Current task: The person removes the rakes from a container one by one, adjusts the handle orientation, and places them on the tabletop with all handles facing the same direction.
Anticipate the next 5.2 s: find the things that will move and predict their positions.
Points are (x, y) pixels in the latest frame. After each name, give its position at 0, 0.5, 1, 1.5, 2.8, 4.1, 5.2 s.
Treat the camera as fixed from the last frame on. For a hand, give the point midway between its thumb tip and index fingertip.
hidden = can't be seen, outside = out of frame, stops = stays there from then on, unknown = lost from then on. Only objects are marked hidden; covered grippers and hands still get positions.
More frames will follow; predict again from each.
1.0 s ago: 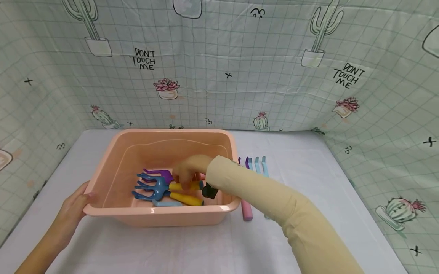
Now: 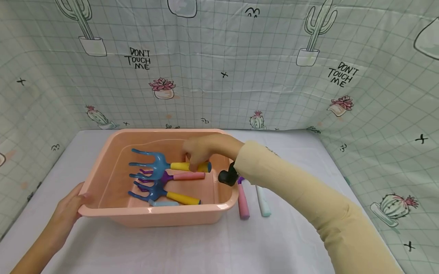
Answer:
blue rake with yellow handle: (170, 165) (177, 161) (199, 154) (226, 152) (274, 172) (278, 182) (278, 183)
right hand: (191, 168) (198, 164) (217, 165) (239, 166) (280, 185) (283, 194) (284, 192)

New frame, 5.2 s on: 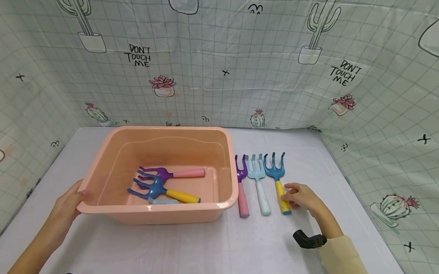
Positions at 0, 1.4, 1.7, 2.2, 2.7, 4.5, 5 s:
right hand: (284, 191) (246, 137) (225, 129) (194, 139) (177, 155) unknown

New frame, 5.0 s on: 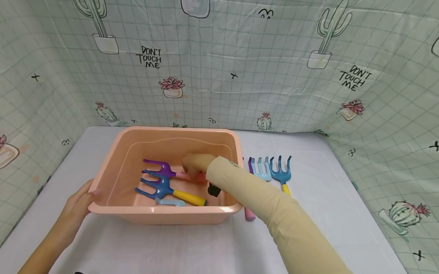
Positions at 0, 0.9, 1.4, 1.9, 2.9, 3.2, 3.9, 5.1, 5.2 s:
purple rake with pink handle: hidden (173, 172) (176, 165) (176, 162) (187, 156) (198, 154) (221, 142) (268, 152) (275, 154)

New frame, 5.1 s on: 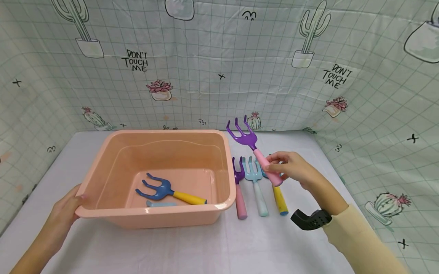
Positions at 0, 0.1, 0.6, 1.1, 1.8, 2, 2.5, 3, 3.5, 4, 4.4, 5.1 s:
purple rake with pink handle: (255, 150) (262, 152) (289, 167) (301, 176) (297, 183) (297, 183) (296, 182) stops
right hand: (266, 164) (271, 166) (295, 181) (305, 189) (302, 194) (302, 194) (302, 192) (302, 186) (290, 165) (261, 141) (225, 133) (179, 157)

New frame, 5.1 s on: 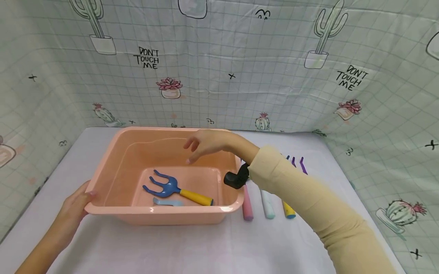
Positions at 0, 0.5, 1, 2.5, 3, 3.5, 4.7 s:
right hand: (188, 155) (176, 176) (179, 188) (185, 201) (190, 210) (198, 206) (196, 200)

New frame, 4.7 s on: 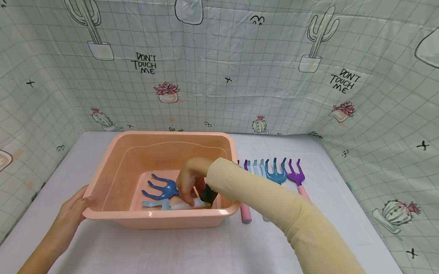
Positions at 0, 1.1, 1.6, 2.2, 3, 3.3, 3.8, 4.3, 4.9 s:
light blue rake: (176, 206) (191, 181) (206, 168) (230, 156) (268, 159) (280, 167) (304, 174) (319, 181) (320, 187)
right hand: (194, 203) (213, 176) (231, 168) (254, 168) (282, 179) (292, 185) (312, 191) (325, 196) (329, 201)

